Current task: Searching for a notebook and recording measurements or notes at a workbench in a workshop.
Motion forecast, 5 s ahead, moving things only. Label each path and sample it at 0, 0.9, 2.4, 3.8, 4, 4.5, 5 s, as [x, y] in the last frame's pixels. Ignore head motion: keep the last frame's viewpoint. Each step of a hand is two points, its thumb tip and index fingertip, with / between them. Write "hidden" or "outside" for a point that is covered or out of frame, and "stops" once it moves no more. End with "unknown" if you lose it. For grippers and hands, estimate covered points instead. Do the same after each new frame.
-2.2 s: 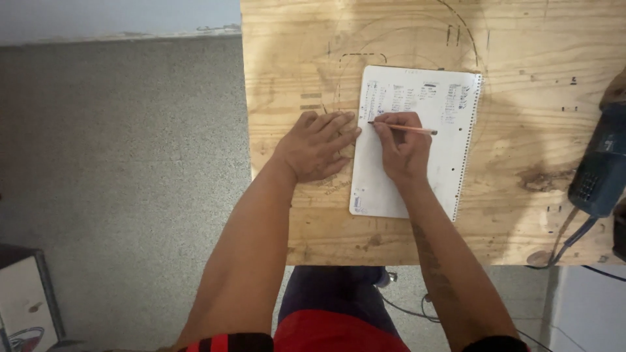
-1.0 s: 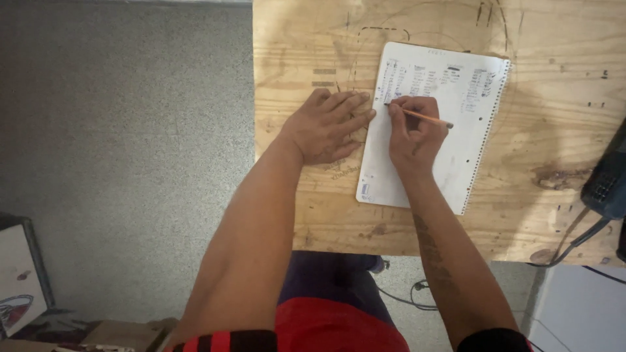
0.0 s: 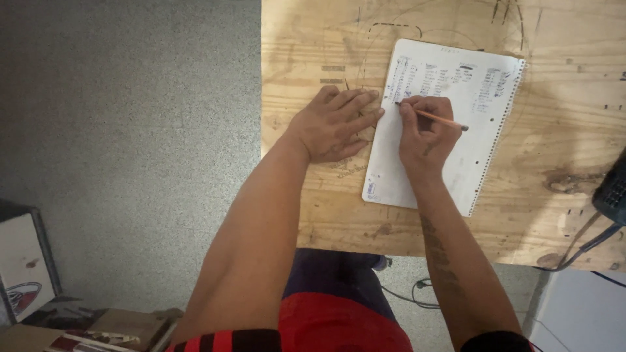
orange pen with dark tip: [431, 116] [483, 116] [446, 113] [448, 114] [448, 114] [446, 117] [453, 114]
right hand: [404, 101]/[413, 107] [453, 98]/[465, 105] [421, 104]/[428, 103] [422, 102]/[430, 105] [423, 101]/[429, 106] [421, 102]/[429, 106] [426, 100]/[435, 106]

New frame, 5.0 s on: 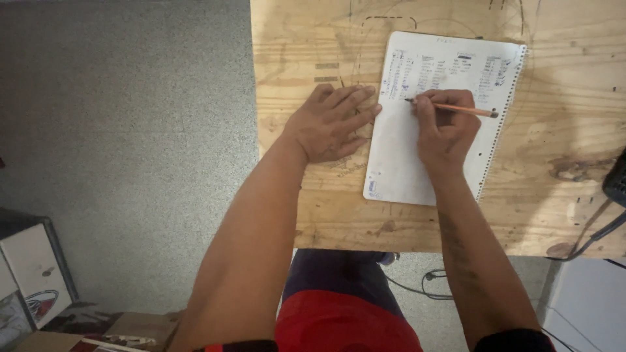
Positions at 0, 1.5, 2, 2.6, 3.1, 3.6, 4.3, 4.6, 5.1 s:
orange pen with dark tip: [452, 108] [434, 110] [435, 110] [445, 111] [442, 108] [444, 108] [448, 110] [445, 110] [475, 112]
right hand: [424, 94]/[432, 100] [406, 96]/[415, 101] [409, 96]/[417, 102] [421, 97]/[428, 103] [417, 95]/[425, 100] [416, 95]/[425, 101] [421, 96]/[429, 100] [417, 96]/[427, 102] [450, 93]/[460, 99]

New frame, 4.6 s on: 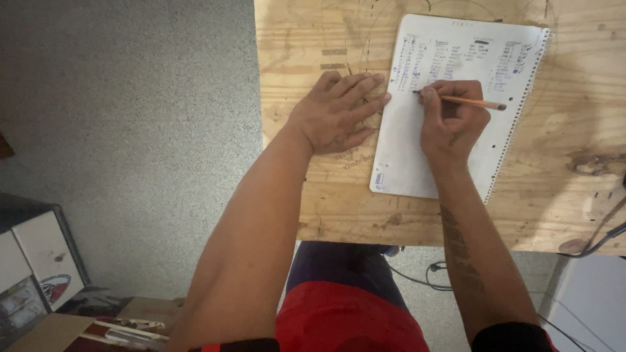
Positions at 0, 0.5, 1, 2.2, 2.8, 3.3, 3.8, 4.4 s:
orange pen with dark tip: [460, 100] [493, 102] [494, 98] [480, 99] stops
right hand: [430, 85]/[440, 91] [466, 82]/[476, 88] [459, 80]/[479, 88] [451, 85]/[458, 90] stops

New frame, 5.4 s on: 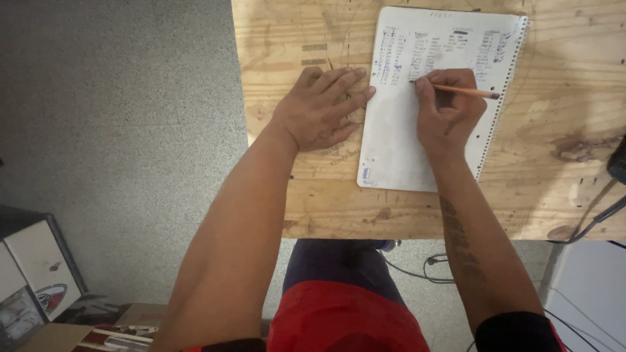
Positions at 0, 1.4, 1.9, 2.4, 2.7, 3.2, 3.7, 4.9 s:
orange pen with dark tip: [455, 89] [460, 90] [460, 90] [463, 91] [465, 92] [483, 85] [475, 88] [477, 88]
right hand: [424, 76]/[433, 81] [428, 78]/[436, 83] [428, 78]/[435, 84] [431, 78]/[439, 84] [434, 80]/[440, 83] [445, 76]/[455, 79] stops

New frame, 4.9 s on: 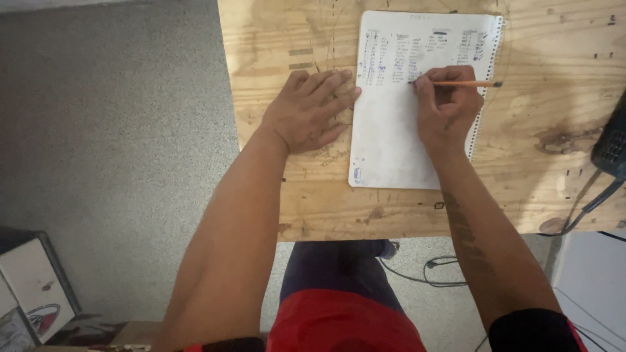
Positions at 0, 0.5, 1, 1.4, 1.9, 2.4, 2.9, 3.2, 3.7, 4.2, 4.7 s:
orange pen with dark tip: [456, 83] [456, 82] [453, 85] [454, 85] [456, 85] [458, 85] [464, 85] [466, 83] [441, 89] stops
right hand: [422, 74]/[432, 76] [424, 77]/[430, 76] [421, 77]/[430, 79] [422, 77]/[430, 79] [426, 77]/[433, 78] [425, 77]/[433, 78] [434, 75]/[440, 79] [432, 75]/[443, 78] [409, 81]/[419, 80] stops

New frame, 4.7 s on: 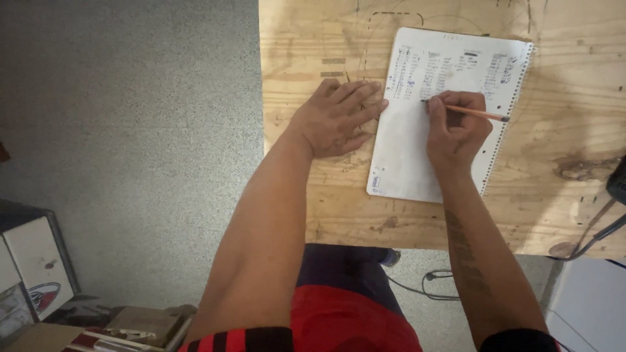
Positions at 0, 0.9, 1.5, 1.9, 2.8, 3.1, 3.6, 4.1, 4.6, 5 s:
orange pen with dark tip: [466, 110] [466, 110] [465, 110] [467, 111] [486, 103] [483, 112] [480, 112] [482, 112] [484, 114] [495, 113]
right hand: [438, 98]/[448, 101] [436, 95]/[446, 100] [439, 97]/[447, 101] [442, 96]/[449, 101] [452, 95]/[461, 96] [452, 98]/[461, 99] [450, 97]/[459, 101] [452, 97]/[459, 100] [454, 97]/[462, 101] [462, 96]/[471, 100]

